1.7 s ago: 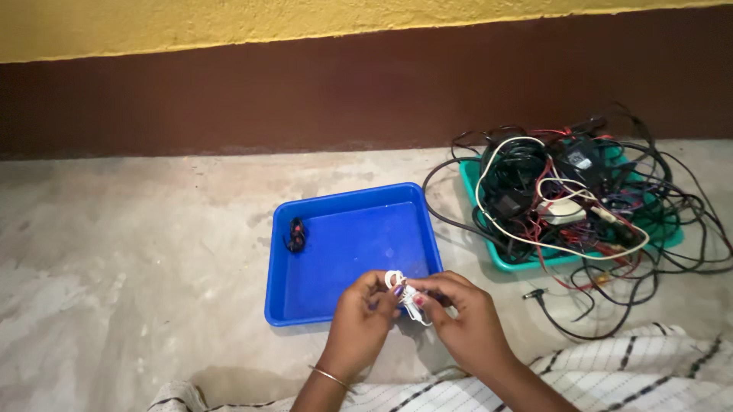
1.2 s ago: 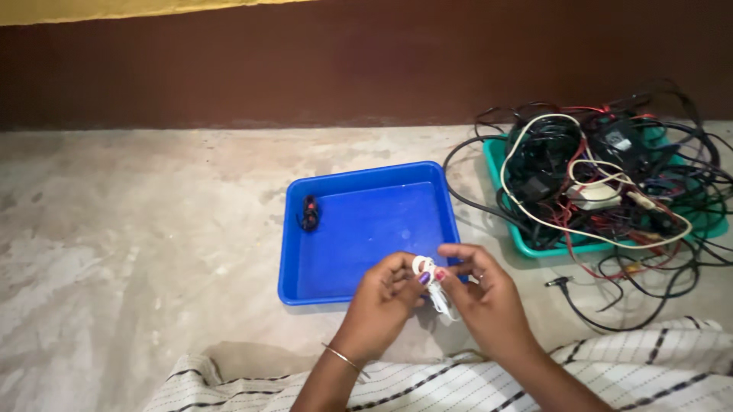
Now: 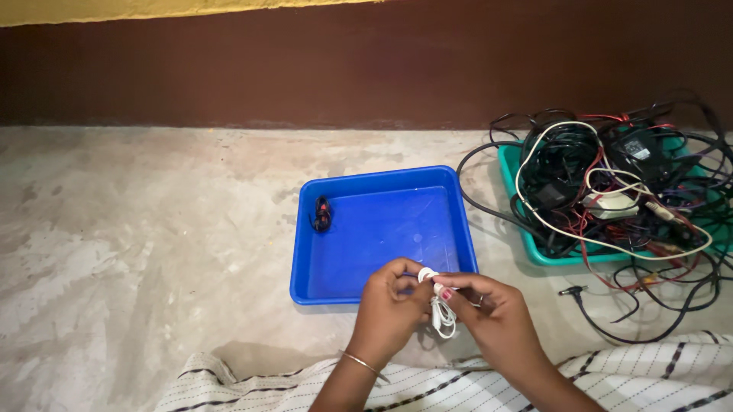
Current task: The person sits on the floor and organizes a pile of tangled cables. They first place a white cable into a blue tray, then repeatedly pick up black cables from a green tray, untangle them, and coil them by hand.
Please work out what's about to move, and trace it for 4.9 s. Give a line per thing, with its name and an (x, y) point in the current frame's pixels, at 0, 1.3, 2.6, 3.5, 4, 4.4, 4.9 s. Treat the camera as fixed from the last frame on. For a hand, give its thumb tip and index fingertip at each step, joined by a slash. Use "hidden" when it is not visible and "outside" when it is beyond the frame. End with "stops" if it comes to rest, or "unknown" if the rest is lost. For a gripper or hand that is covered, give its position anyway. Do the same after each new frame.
white coiled cable: (439, 300) (451, 305) (444, 289) (447, 293) (441, 284) (450, 288) (432, 278)
left hand: (432, 281)/(431, 277) (441, 291)/(445, 283) (433, 273)/(434, 269) (446, 285)/(440, 279) (433, 276)/(428, 274) (446, 291)/(450, 272) (421, 267)/(424, 261)
right hand: (445, 296)/(437, 281) (452, 287)/(454, 280) (448, 298)/(450, 269) (443, 313)/(444, 273) (449, 304)/(444, 276) (459, 290)/(455, 270) (437, 301)/(434, 267)

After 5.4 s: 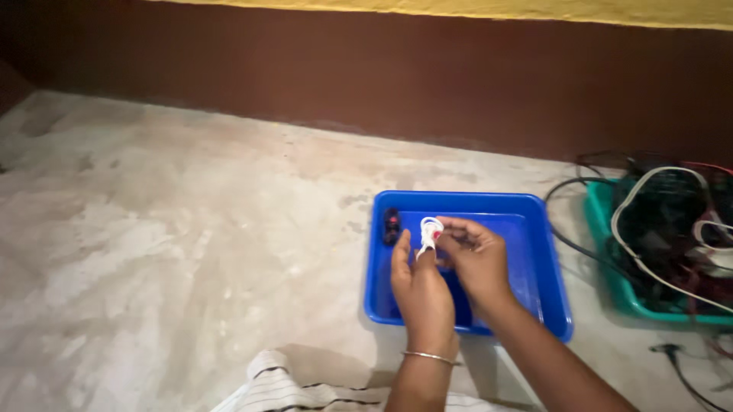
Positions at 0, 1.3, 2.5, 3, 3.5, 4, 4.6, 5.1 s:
white coiled cable: (428, 236) (434, 235) (434, 231) (400, 231) (382, 217) (397, 218) (399, 226) (399, 226)
left hand: (426, 249)/(412, 230) (442, 234)/(437, 227) (439, 239)/(434, 226) (408, 242)/(390, 229) (381, 239)/(381, 232) (393, 235)/(408, 234) (415, 259)/(426, 263) (431, 265)/(439, 270)
right hand: (438, 235)/(436, 221) (451, 240)/(448, 224) (450, 249)/(449, 231) (419, 233)/(427, 215) (398, 215)/(396, 207) (498, 263)/(492, 254) outside (724, 321)/outside

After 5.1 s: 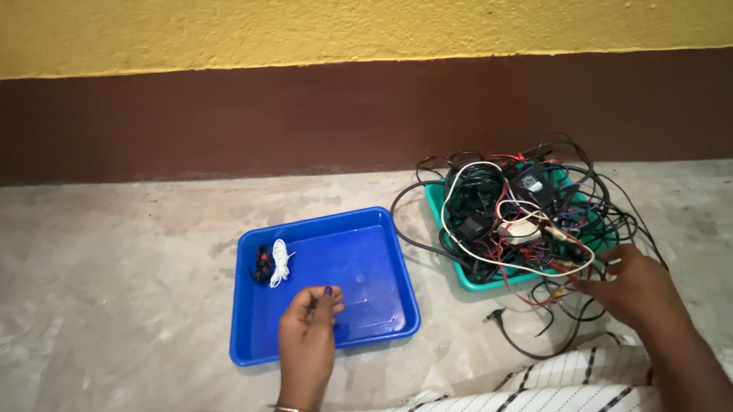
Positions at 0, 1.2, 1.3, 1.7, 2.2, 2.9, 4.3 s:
long black power cord: (475, 191) (476, 335) (469, 346) (350, 359) (388, 316) (431, 346) (472, 265)
left hand: (328, 292)/(338, 295) (458, 382)/(454, 410) (456, 398)/outside (156, 409)/(160, 406) (370, 329)/(361, 292) (406, 377)/(412, 381) (484, 300)/(477, 311)
right hand: (574, 284)/(610, 262) (465, 313)/(458, 274) (476, 318)/(466, 271) (506, 277)/(499, 259) (497, 279)/(481, 258) (487, 264)/(489, 255) (490, 292)/(465, 237)

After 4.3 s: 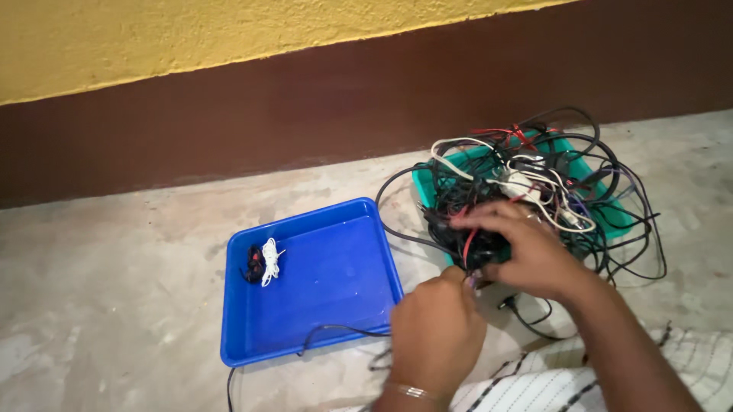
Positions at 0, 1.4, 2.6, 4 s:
long black power cord: (472, 252) (437, 336) (444, 307) (421, 336)
left hand: (470, 289)/(465, 300) (379, 311)/(383, 315) (382, 348)/(385, 322) (394, 342)/(386, 328)
right hand: (483, 279)/(455, 224) (466, 238)/(452, 245) (454, 270)/(436, 222) (430, 334)/(419, 315)

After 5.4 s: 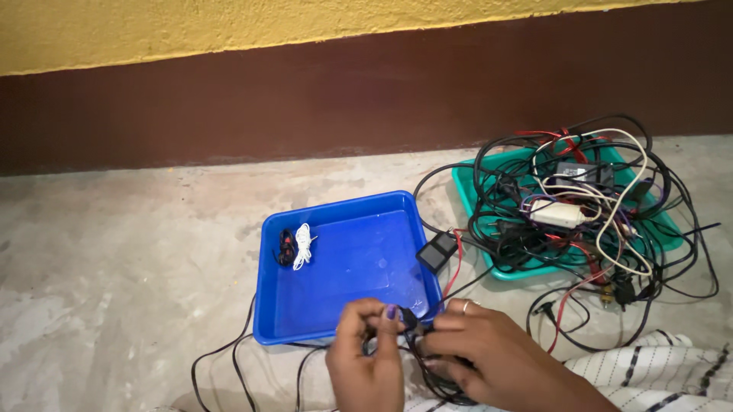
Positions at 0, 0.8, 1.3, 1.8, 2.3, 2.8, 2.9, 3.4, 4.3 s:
long black power cord: (428, 349) (424, 358) (401, 361) (358, 374) (366, 363) (304, 349) (354, 364) (353, 370) (410, 373)
thin red wire: (452, 278) (452, 278) (452, 278) (452, 278) (391, 340) (660, 277) (643, 165) (593, 320) (593, 320)
left hand: (389, 313)/(386, 313) (416, 373)/(421, 296) (272, 345)/(296, 344) (325, 326)/(330, 314) (394, 405)/(383, 358) (268, 303)/(289, 311) (349, 333)/(354, 336) (363, 362)/(347, 347) (438, 403)/(429, 394)
right hand: (435, 373)/(434, 361) (444, 379)/(436, 373) (514, 265)/(503, 264) (509, 252)/(502, 223) (430, 389)/(415, 359) (565, 226)/(560, 233) (654, 192)/(647, 188) (693, 224)/(701, 179) (459, 333)/(444, 309)

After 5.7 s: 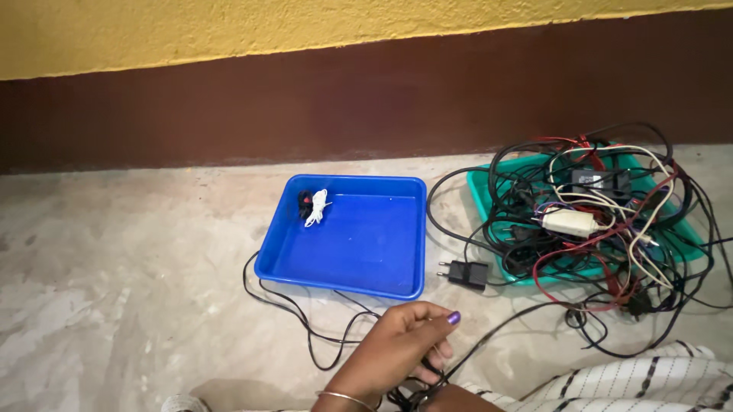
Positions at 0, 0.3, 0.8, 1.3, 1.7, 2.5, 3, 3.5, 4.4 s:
long black power cord: (418, 383) (430, 392) (409, 372) (401, 371) (386, 371) (346, 362) (390, 365) stops
left hand: (448, 321)/(454, 334) (472, 357)/(459, 363) (404, 312)/(386, 336) (132, 299)/(139, 342) (194, 291)/(180, 321) (471, 368)/(474, 374) (224, 298)/(221, 335) (278, 293)/(263, 305) (373, 325)/(351, 290)
right hand: outside outside (438, 370)/(415, 333) (647, 213)/(614, 224) (630, 234)/(617, 230) (627, 229)/(625, 230) (647, 231)/(641, 230) (655, 213)/(651, 224) (489, 356)/(472, 328)

